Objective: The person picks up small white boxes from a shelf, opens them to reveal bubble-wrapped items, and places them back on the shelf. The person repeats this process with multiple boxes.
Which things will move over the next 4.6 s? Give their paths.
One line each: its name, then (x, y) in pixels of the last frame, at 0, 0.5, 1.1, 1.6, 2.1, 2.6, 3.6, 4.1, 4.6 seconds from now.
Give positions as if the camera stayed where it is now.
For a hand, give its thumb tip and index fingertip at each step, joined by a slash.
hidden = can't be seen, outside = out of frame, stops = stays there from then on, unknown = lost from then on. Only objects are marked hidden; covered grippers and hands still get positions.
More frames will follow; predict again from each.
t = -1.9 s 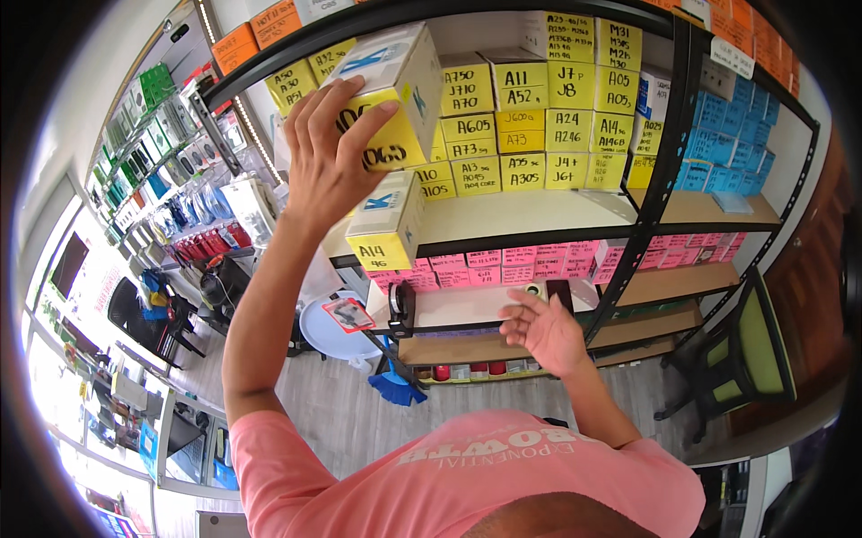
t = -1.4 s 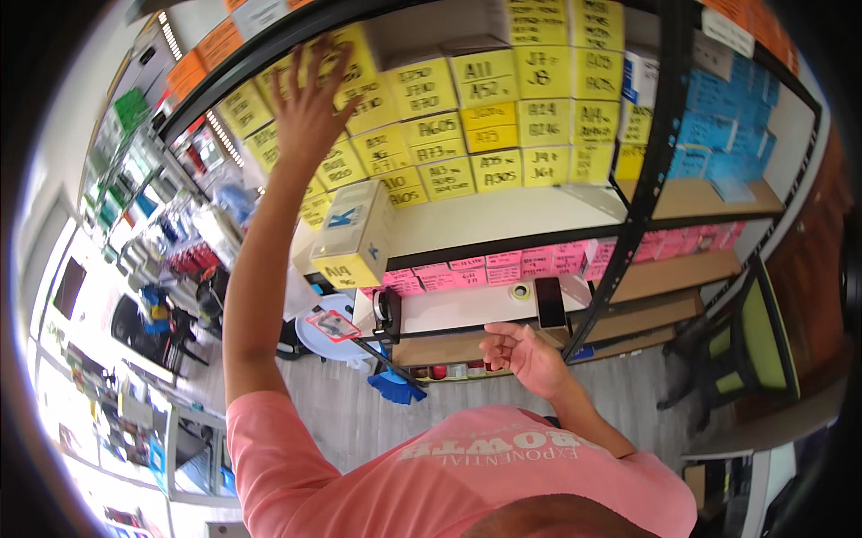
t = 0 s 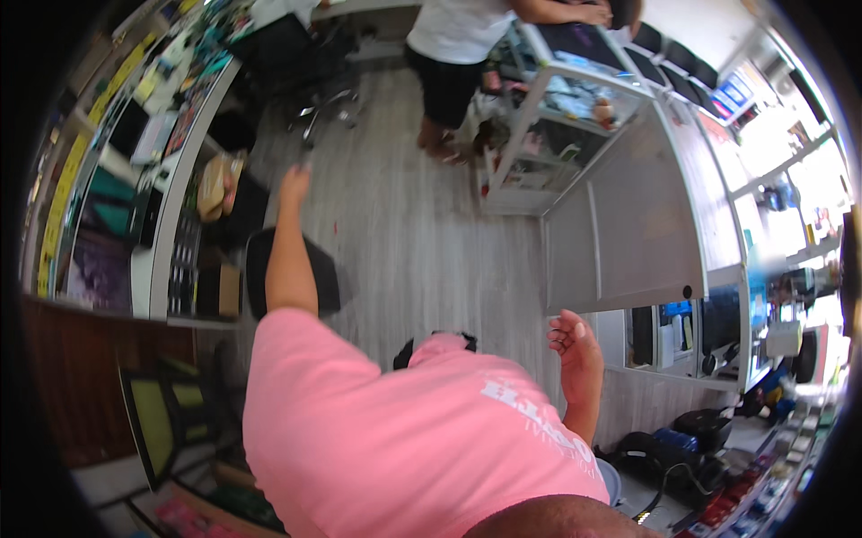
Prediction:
strip of clear adhesive tape: hidden hidden hidden hidden hidden hidden outside (473, 524) (549, 517)
left hand: (306, 167)/(294, 164) (415, 349)/(421, 344) (507, 291)/(503, 291) (562, 314)/(554, 310) (480, 351)/(477, 342) (551, 368)/(548, 362) outside/(489, 533) (476, 527)/(470, 529) (565, 525)/(563, 525)
right hand: (579, 329)/(562, 316) (594, 343)/(583, 330) (619, 389)/(618, 382) (537, 469)/(538, 467) (575, 495)/(581, 495) (544, 498)/(543, 502) outside/(492, 537) (474, 526)/(475, 522) (542, 513)/(541, 510)

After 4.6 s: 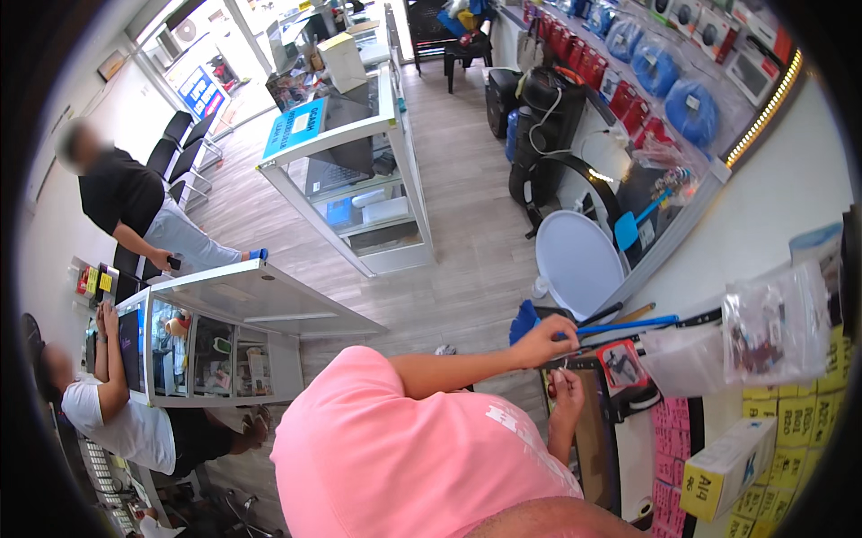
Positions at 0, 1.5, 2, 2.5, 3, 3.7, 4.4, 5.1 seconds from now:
strip of clear adhesive tape: (564, 366) (329, 51) (331, 56) stops
left hand: (573, 347)/(574, 347) (315, 52)/(311, 64) (315, 58)/(315, 68) (317, 58)/(317, 69) (318, 57)/(316, 69) (317, 60)/(316, 69) (317, 58)/(316, 70) (332, 67)/(311, 50)
right hand: (559, 374)/(558, 371) (342, 43)/(333, 41) (342, 46)/(337, 44) (343, 46)/(338, 43) (344, 46)/(339, 44) (344, 45)/(340, 45) (342, 39)/(339, 40) (351, 46)/(337, 37)

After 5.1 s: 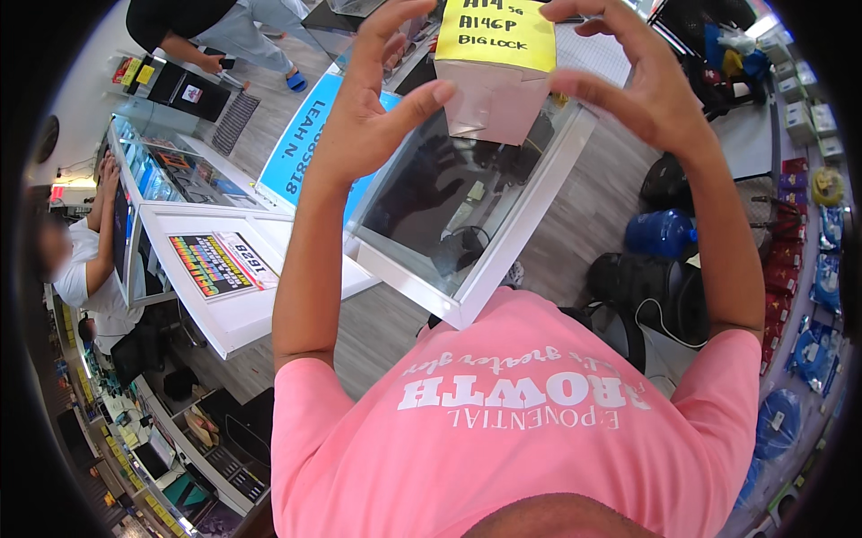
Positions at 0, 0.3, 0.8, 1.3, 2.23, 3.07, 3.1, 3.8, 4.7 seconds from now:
left hand: (461, 96)/(442, 0) (470, 81)/(470, 50) (469, 80)/(470, 59) (484, 76)/(467, 57) (495, 84)/(466, 45) (495, 81)/(465, 42) (495, 79)/(464, 42) (500, 73)/(474, 45) (504, 80)/(479, 42)
right hand: (552, 89)/(540, 15) (533, 91)/(505, 48) (548, 89)/(518, 58) (539, 51)/(512, 55) (504, 105)/(543, 11) (495, 109)/(539, 23) (495, 108)/(537, 23) (508, 111)/(530, 19) (495, 99)/(552, 22)

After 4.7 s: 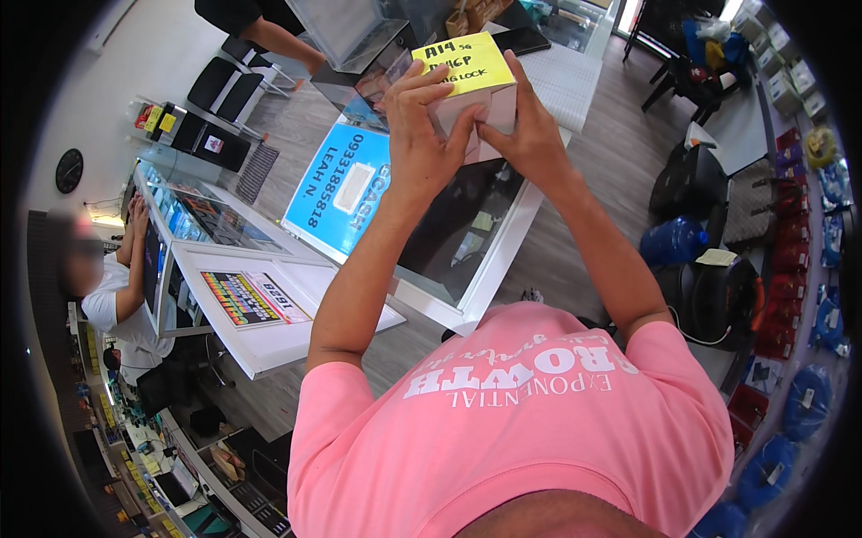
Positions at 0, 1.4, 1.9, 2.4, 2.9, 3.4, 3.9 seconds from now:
white box with yellow A14 5G BIG LOCK label: (467, 97) (466, 95) (455, 102) (452, 100) (452, 107) (458, 122) (440, 168)
left hand: (477, 113)/(447, 85) (472, 105)/(443, 80) (469, 172)/(448, 142) (492, 170)/(445, 126) (456, 148)/(388, 112) (460, 165)/(410, 108) (431, 201)/(410, 148)
right hand: (475, 132)/(511, 55) (485, 120)/(493, 46) (467, 142)/(503, 66) (460, 139)/(500, 75) (465, 143)/(501, 71) (471, 140)/(482, 83) (485, 169)/(476, 127)

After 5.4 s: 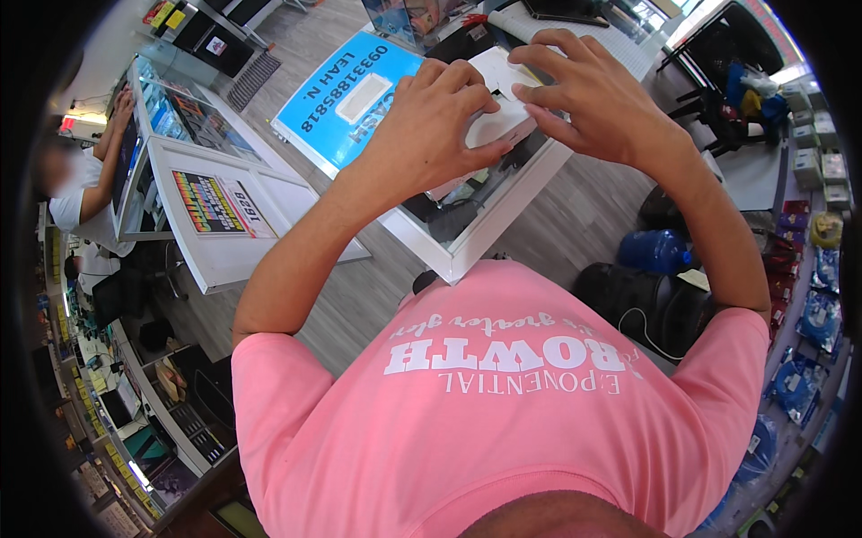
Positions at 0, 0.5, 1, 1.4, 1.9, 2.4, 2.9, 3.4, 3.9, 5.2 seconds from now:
white box with yellow A14 5G BIG LOCK label: (488, 108) (483, 109) (484, 107) (486, 106) (496, 105) (494, 88) (493, 96) (493, 99) (492, 98) (470, 97)
left hand: (503, 148)/(487, 107) (498, 148)/(491, 111) (501, 148)/(493, 114) (500, 148)/(491, 117) (507, 145)/(494, 65) (488, 147)/(446, 46) (478, 113)/(434, 56) (453, 96)/(452, 69) (462, 88)/(432, 51) (471, 65)/(438, 16)
right hand: (540, 106)/(529, 88) (540, 108)/(526, 90) (547, 102)/(519, 92) (540, 103)/(521, 90) (544, 61)/(523, 53) (562, 116)/(566, 75) (536, 100)/(562, 58) (545, 83)/(532, 54) (541, 76)/(522, 43) (505, 108)/(524, 13)

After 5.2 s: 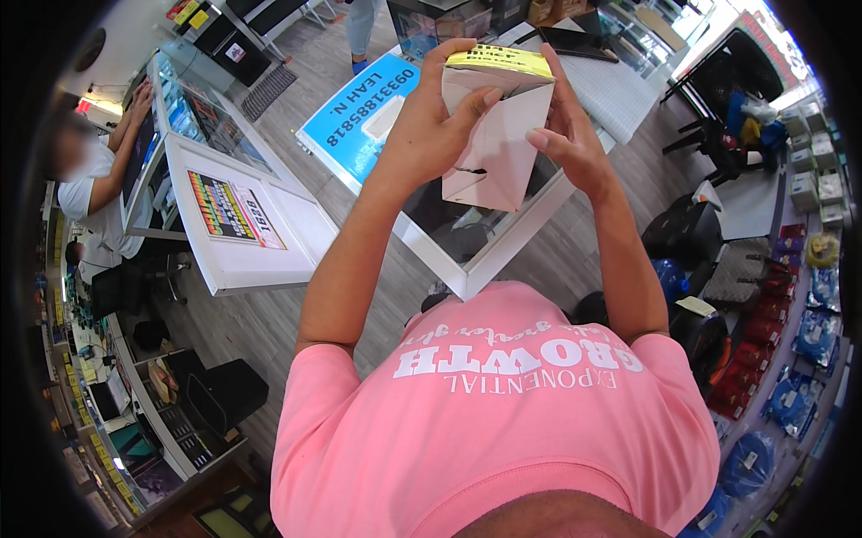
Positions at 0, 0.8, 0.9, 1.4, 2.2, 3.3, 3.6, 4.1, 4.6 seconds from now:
white box with yellow A14 5G BIG LOCK label: (494, 126) (498, 120) (495, 118) (483, 101) (476, 98) (501, 136) (494, 139) (490, 143) (488, 142)
left hand: (498, 96)/(469, 47) (494, 83)/(469, 35) (493, 81)/(465, 34) (463, 74)/(450, 44) (455, 59)/(415, 49) (441, 159)/(462, 85) (438, 168)/(460, 93) (441, 170)/(465, 96) (438, 164)/(455, 97)
right hand: (527, 139)/(546, 49) (535, 123)/(546, 50) (525, 116)/(557, 48) (480, 112)/(535, 23) (503, 85)/(517, 42) (518, 84)/(513, 75) (517, 86)/(510, 81) (512, 100)/(511, 82) (515, 100)/(512, 95)

